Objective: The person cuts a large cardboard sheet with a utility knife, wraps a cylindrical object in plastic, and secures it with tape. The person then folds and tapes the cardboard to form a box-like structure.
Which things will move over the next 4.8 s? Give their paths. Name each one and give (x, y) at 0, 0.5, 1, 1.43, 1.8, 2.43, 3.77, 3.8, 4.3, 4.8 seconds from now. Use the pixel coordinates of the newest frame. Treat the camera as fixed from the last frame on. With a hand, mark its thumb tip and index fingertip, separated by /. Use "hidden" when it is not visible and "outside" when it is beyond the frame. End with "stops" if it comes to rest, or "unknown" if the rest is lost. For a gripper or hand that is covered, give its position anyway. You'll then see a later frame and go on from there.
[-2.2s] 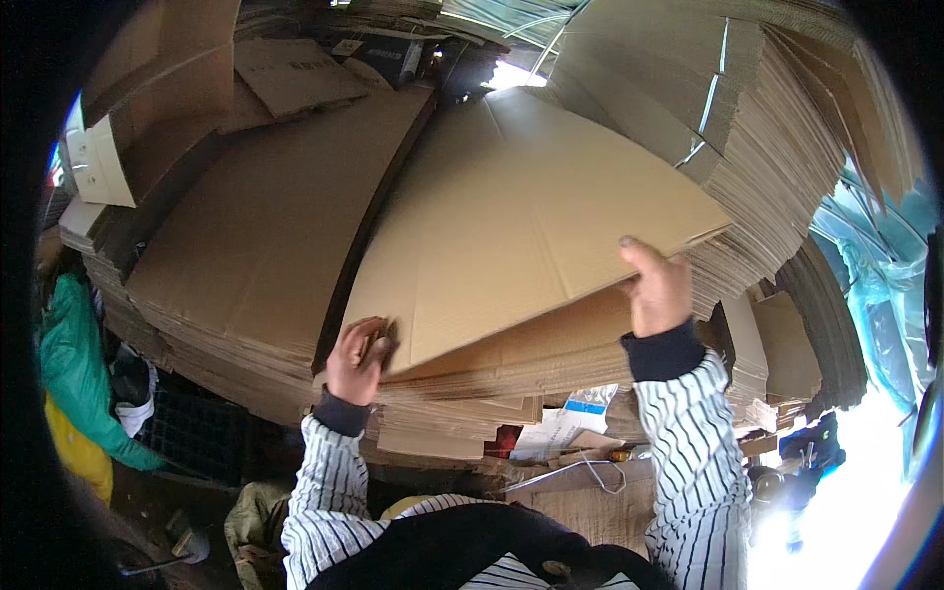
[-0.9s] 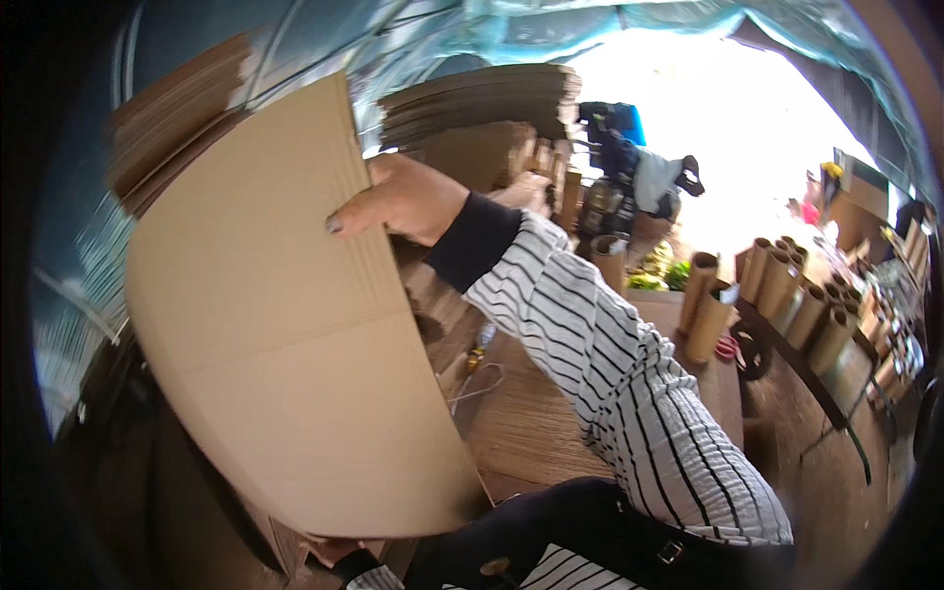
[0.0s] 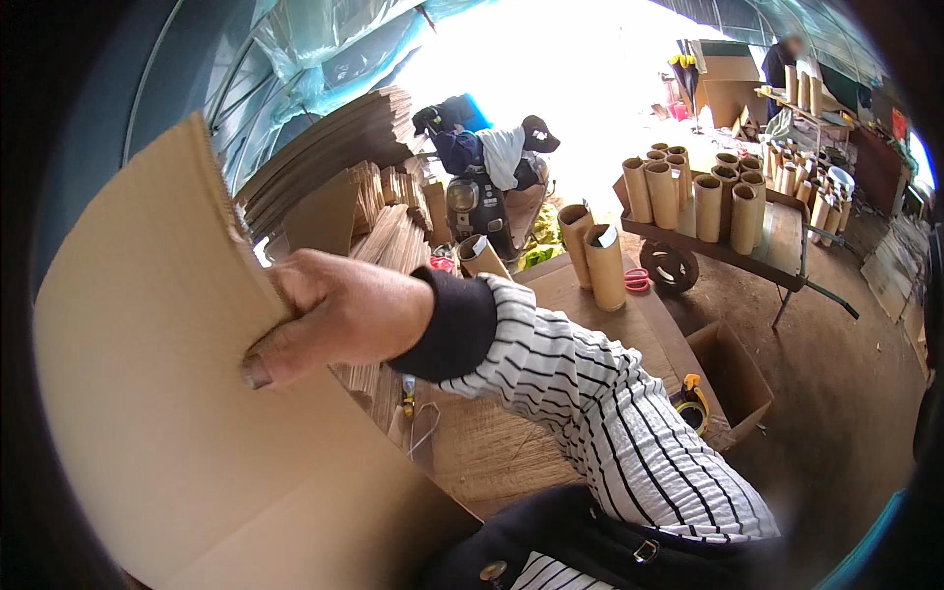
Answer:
large creased cardboard sheet: (207, 428) (231, 352) (276, 350) (239, 396) (276, 377) (276, 378) (376, 465) (366, 469) (385, 507) (383, 486)
right hand: (258, 388)/(238, 359) (318, 308)/(296, 280) (623, 259)/(599, 231) (653, 273)/(640, 256) (681, 344)/(684, 328) (676, 385)/(670, 383) (610, 402)/(619, 395) (609, 403)/(619, 395) (628, 457)/(644, 436) (635, 481)/(656, 465)

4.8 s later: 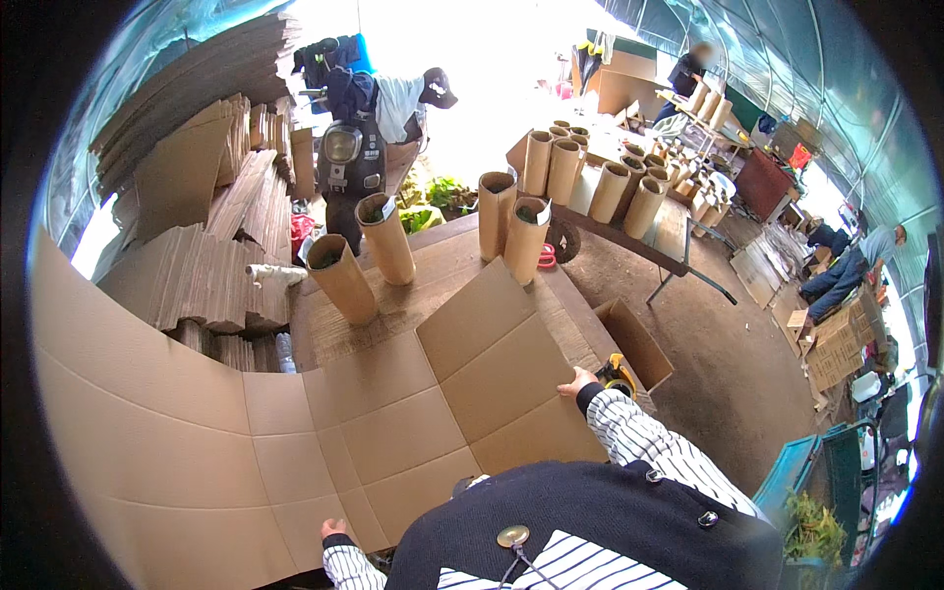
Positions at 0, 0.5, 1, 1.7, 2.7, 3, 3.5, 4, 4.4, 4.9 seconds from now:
large creased cardboard sheet: (288, 450) (292, 451) (322, 440) (416, 383) (427, 380) (419, 385) (389, 396) (362, 403) (387, 401) (352, 419)
red and black utility knife: hidden hidden hidden hidden (587, 398) (593, 381) (566, 379) (576, 332) (591, 359) (584, 371)
red and black utility knife: hidden hidden hidden (595, 366) (595, 366) (595, 366) (591, 362) (583, 316) (570, 336) (570, 336)
left hand: (342, 521)/(330, 520) (320, 537)/(307, 536) (401, 492)/(387, 482) (569, 406)/(573, 386) (554, 413)/(562, 395) (552, 414)/(560, 396) (550, 416)/(556, 400) (546, 417)/(554, 397) (552, 418)/(560, 397) (494, 430)/(488, 420)
right hand: (557, 390)/(569, 374) (559, 396)/(575, 377) (547, 403)/(558, 392) (560, 409)/(552, 398) (572, 444)/(573, 431) (567, 423)/(574, 408) (542, 407)/(546, 402) (551, 367)/(560, 348) (570, 396)/(575, 383) (570, 430)/(577, 419)

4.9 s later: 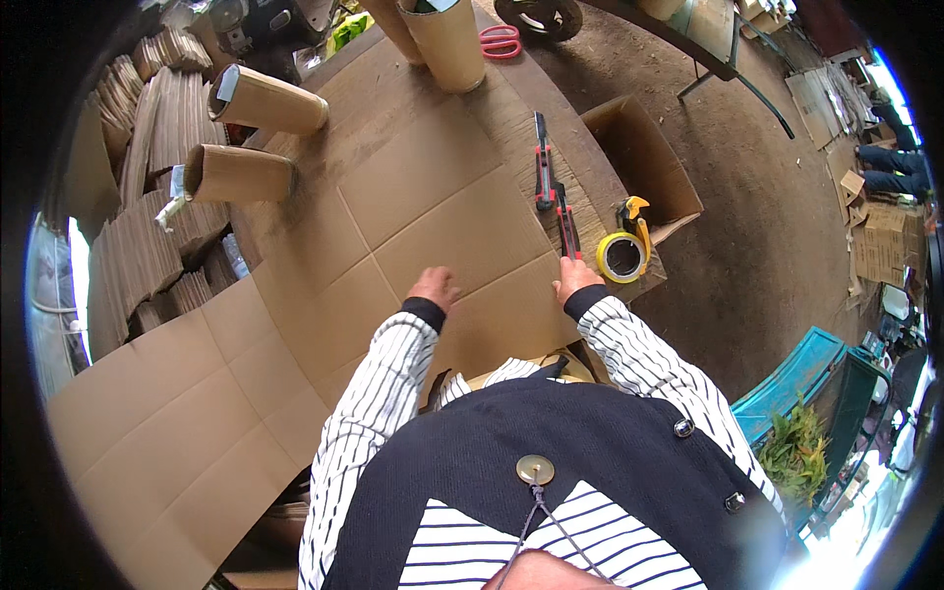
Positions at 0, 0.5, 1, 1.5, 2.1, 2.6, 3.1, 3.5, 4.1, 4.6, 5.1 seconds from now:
large creased cardboard sheet: (273, 347) (288, 318) (283, 344) (273, 365) (279, 337) (281, 341) (294, 353) (292, 303) stops
cardboard tube with plastic-taped end: (392, 25) (392, 25) (392, 25) (392, 25) outside (381, 29) (428, 188) (450, 258) (504, 234) stops
small white paper label: hidden outside outside outside outside outside (383, 135) (377, 281) hidden hidden hidden
left hand: (456, 291)/(449, 276) (431, 305)/(403, 290) (433, 310)/(412, 295) (453, 311)/(423, 299) (456, 310)/(426, 299) (451, 305)/(421, 292) (439, 296)/(414, 289) (354, 298)/(363, 298) (501, 259)/(490, 196) (508, 255)/(498, 193) (511, 254)/(501, 190)
right hand: (558, 284)/(569, 268) (563, 279)/(566, 276) (437, 116)/(430, 100) (357, 174)/(355, 164) (349, 15)/outside (374, 16)/(375, 12) (438, 200)/(430, 202) (452, 333)/(440, 327) (512, 266)/(513, 254) (519, 259)/(516, 250) (524, 258)/(521, 246)

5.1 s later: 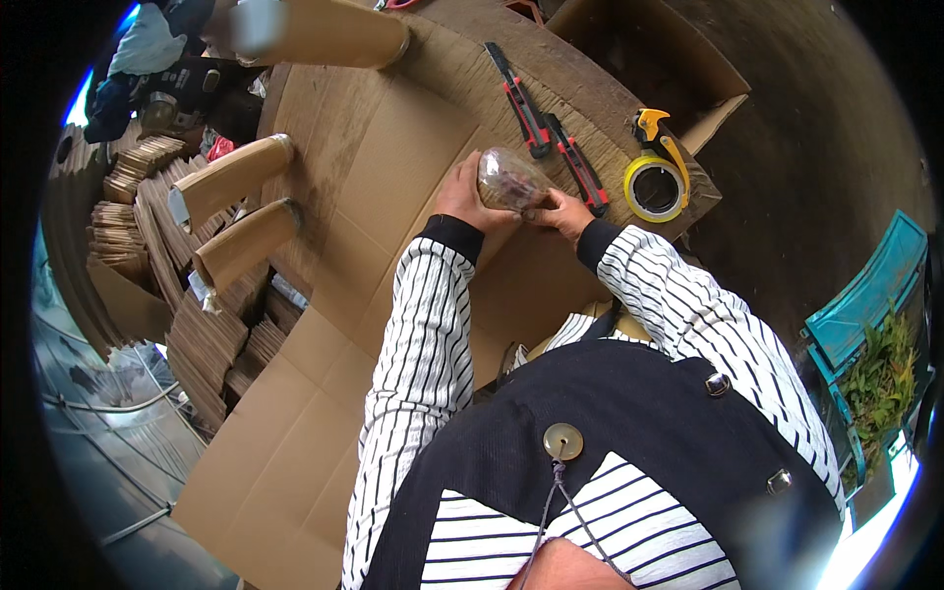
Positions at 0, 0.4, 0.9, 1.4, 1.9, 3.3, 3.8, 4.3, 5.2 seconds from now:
cardboard tube with plastic-taped end: (503, 187) (503, 188) (505, 187) (484, 211) stops
red and black utility knife: (578, 165) (578, 165) (578, 165) (578, 165) (578, 165) (578, 165) (578, 165) (566, 139) (519, 309)
small white paper label: hidden hidden hidden hidden (420, 265) (386, 147) (467, 81) stops
left hand: (509, 216)/(475, 152) (510, 218)/(476, 153) (511, 214)/(477, 151) (442, 212)/(394, 189) (412, 268)/(422, 271) (375, 163)/(374, 158) (411, 110)/(407, 106) (406, 273)/(406, 266) (477, 263)/(475, 263)
right hand: (525, 214)/(524, 196) (526, 217)/(526, 198) (529, 212)/(529, 196) (563, 215)/(565, 192) (506, 260)/(484, 247) (567, 249)/(562, 234) (591, 221)/(590, 206) (576, 164)/(587, 132) (550, 319)/(547, 303)

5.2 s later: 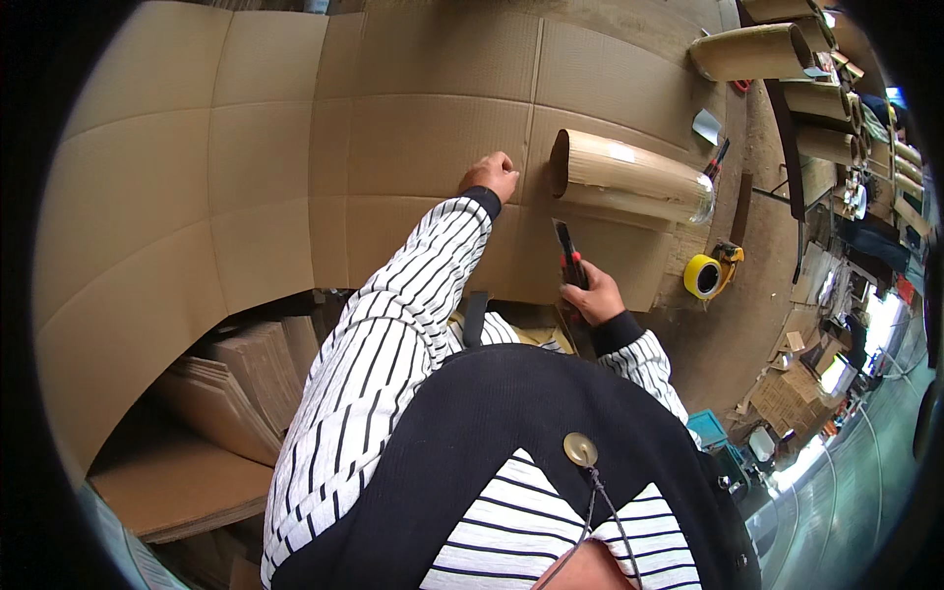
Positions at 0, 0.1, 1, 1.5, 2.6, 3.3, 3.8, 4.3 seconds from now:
large creased cardboard sheet: (325, 162) (325, 162) (325, 162) (325, 162) (325, 162) (325, 162) (305, 118) (343, 154)
red and black utility knife: (571, 258) (554, 244) (548, 230) (565, 231) (560, 250) (556, 223) (571, 190) (584, 192)
left hand: (514, 174)/(505, 171) (511, 170)/(500, 168) (491, 158)/(487, 153) (486, 155)/(481, 147) (479, 155)/(474, 145) (467, 239)/(459, 229) (456, 236)/(452, 222) (452, 128)/(438, 105)
right hand: (563, 286)/(564, 270) (550, 275)/(552, 259) (542, 251)/(549, 238) (553, 245)/(557, 242) (543, 264)/(546, 258) (539, 238)/(545, 237) (555, 201)/(561, 188) (581, 200)/(588, 187)

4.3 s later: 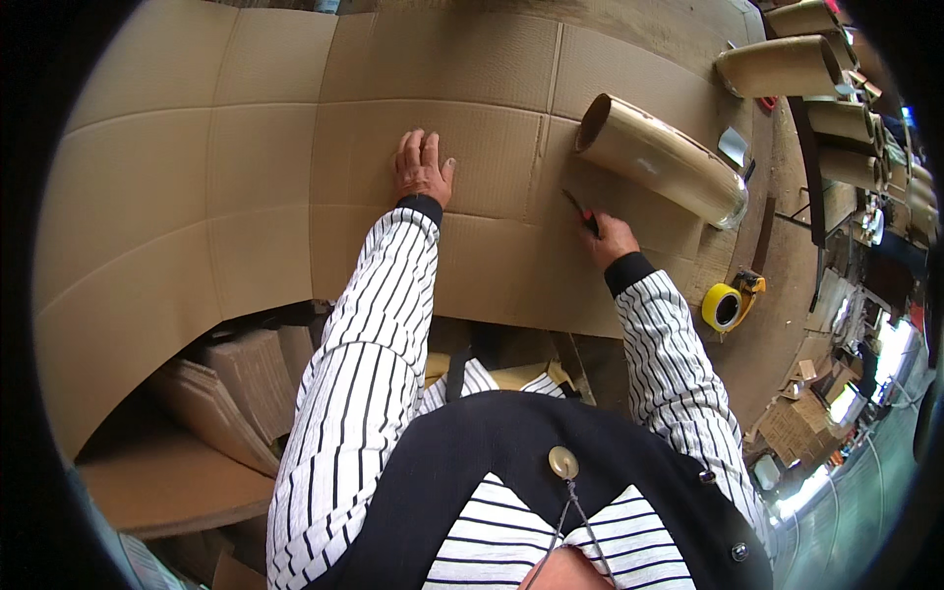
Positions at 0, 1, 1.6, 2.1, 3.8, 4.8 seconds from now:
large creased cardboard sheet: (332, 170) (332, 170) (332, 170) (332, 170) (332, 170) (341, 195)
red and black utility knife: (586, 217) (596, 33) (599, 49) (585, 144) (577, 449) (554, 329)
left hand: (449, 162)/(435, 136) (467, 175)/(451, 144) unknown
right hand: (584, 229)/(589, 215) (593, 41)/(600, 18) (588, 62)/(585, 57) (584, 163)/(584, 128) (569, 458)/(581, 437) (551, 351)/(563, 316)

